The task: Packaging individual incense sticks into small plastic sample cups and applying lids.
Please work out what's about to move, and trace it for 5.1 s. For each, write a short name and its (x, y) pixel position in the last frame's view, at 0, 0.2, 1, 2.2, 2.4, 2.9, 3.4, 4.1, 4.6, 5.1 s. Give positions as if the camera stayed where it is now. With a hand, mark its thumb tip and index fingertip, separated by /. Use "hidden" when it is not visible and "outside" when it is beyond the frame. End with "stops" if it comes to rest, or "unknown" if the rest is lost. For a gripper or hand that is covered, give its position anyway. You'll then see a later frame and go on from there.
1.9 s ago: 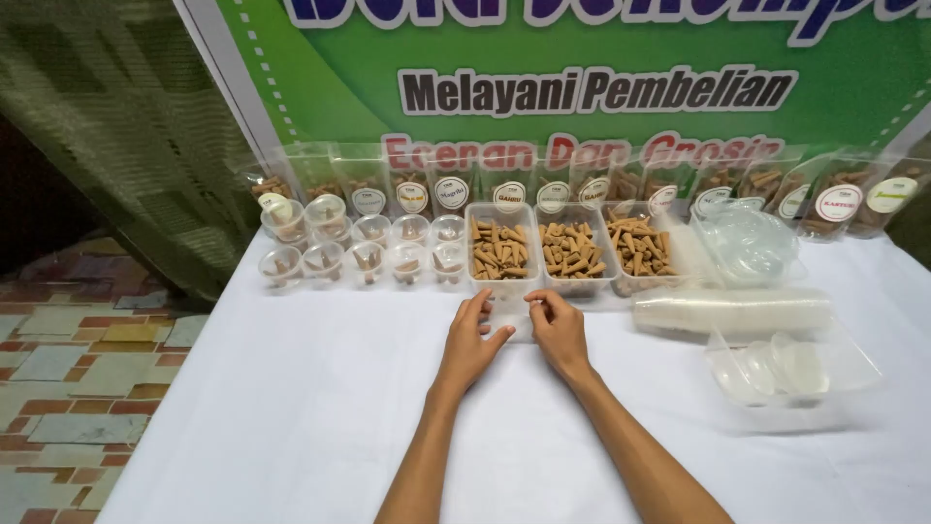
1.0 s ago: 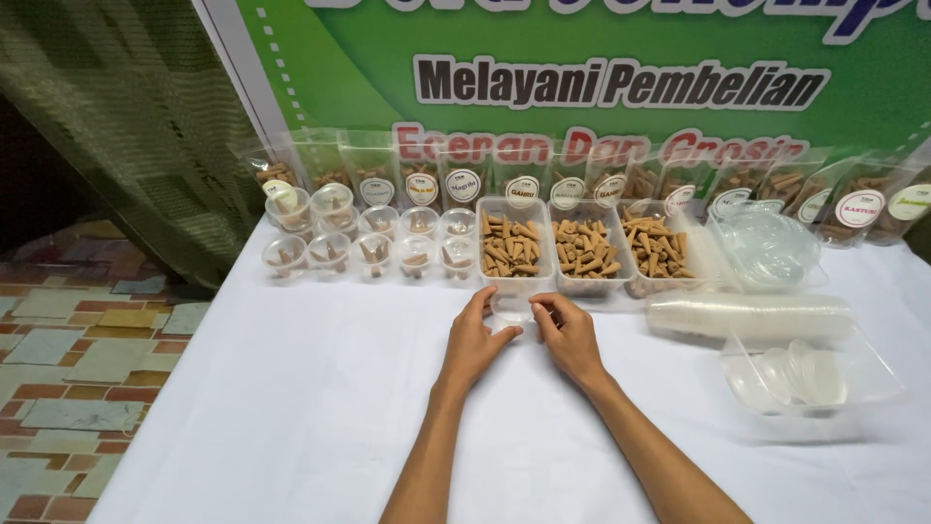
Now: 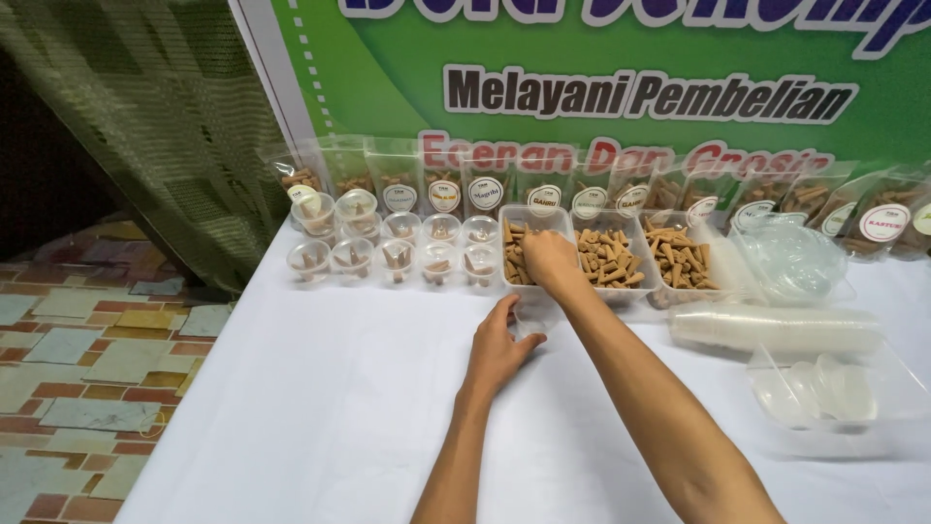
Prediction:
brown incense cone: hidden hidden hidden hidden hidden hidden hidden hidden (548, 286) (533, 323)
right hand: (530, 253)/(534, 248) (532, 254)/(532, 247) (528, 321)/(525, 315) (536, 326)/(530, 322) (536, 325)/(529, 322) (541, 312)/(533, 303) (537, 265)/(539, 255) (538, 264)/(537, 263) (557, 281)/(549, 273) (539, 319)/(533, 315)

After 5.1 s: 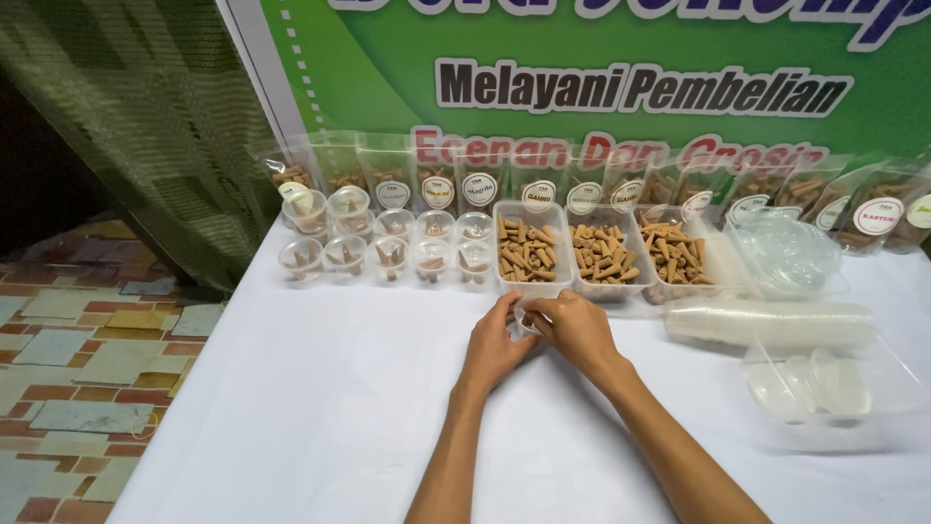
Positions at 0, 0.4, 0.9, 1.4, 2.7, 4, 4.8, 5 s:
right hand: (533, 316)/(527, 312) (533, 319)/(529, 315) (534, 320)/(529, 314) (539, 319)/(534, 316) (531, 231)/(534, 229) (549, 315)/(547, 311) stops

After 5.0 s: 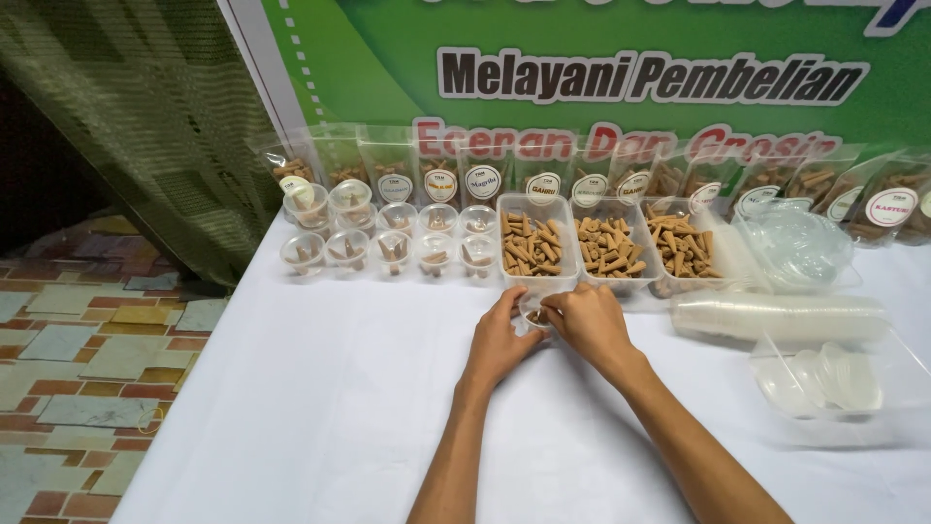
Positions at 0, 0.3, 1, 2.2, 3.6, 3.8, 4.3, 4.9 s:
small clear plastic sample cup: (534, 313) (534, 314) (533, 311) (532, 312) (619, 350) (689, 364) (729, 369) (727, 373)
brown incense cone: hidden hidden hidden (538, 316) (626, 356) (700, 373) (734, 374) (733, 377)
left hand: (543, 337)/(526, 289) (543, 336)/(525, 290) (544, 336)/(524, 291) (545, 334)/(524, 290) (627, 377)/(613, 326) (698, 393)/(682, 341) (726, 401)/(713, 345) (730, 402)/(708, 344)
right hand: (551, 310)/(550, 306) (552, 309)/(547, 305) (545, 230)/(548, 232) (559, 317)/(546, 318) (642, 362)/(630, 358) (718, 378)/(702, 369) (855, 371)/(848, 345) (869, 366)/(851, 355)

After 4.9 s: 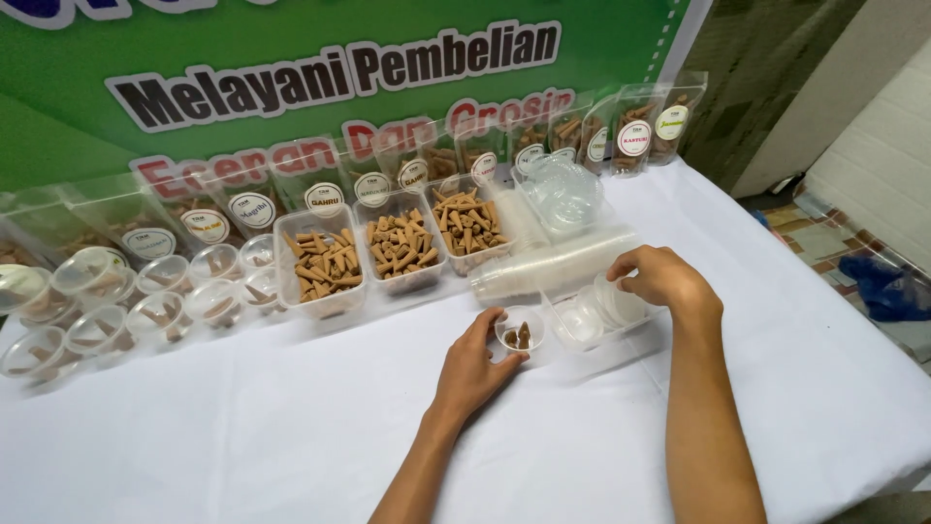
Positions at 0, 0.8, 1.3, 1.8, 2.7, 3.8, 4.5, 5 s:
small clear plastic sample cup: (518, 333) (500, 333) (367, 347) (349, 337) stops
round clear plastic lid: (623, 298) (594, 277) (404, 350) (373, 352) (377, 373) (377, 372) (376, 357) (382, 376)
brown incense cone: (524, 335) (507, 336) (374, 343) (354, 336) stops
left hand: (524, 359)/(499, 311) (507, 358)/(483, 312) (378, 368)/(346, 327) (345, 362)/(325, 318) (365, 349)/(374, 362) (360, 350)/(375, 364) (354, 344)/(368, 352) (366, 350)/(376, 364)
right hand: (626, 288)/(615, 281) (591, 266)/(582, 262) (402, 324)/(396, 318) (386, 320)/(375, 312) (381, 341)/(370, 338) (376, 341)/(365, 339) (386, 328)/(375, 328) (374, 346)/(362, 347)

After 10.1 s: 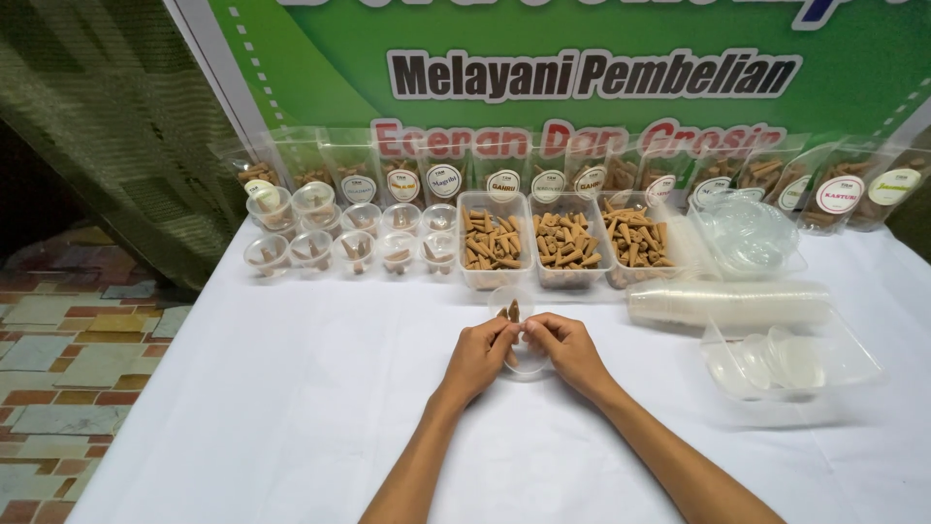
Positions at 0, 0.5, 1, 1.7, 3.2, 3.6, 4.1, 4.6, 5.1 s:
round clear plastic lid: (525, 352) (528, 338) (525, 352) (545, 315) (513, 310) stops
left hand: (516, 322)/(520, 344) (518, 320)/(524, 337) (519, 324)/(524, 345) (515, 325)/(499, 310) (515, 333)/(503, 305) (515, 326)/(499, 302) (515, 326)/(490, 292) stops
right hand: (528, 322)/(516, 330) (540, 313)/(526, 318) (528, 321)/(516, 333) (569, 299)/(553, 300) (516, 330)/(508, 307) (530, 316)/(523, 287) (508, 314)/(511, 281) (514, 309)/(511, 289) (507, 322)/(516, 283)

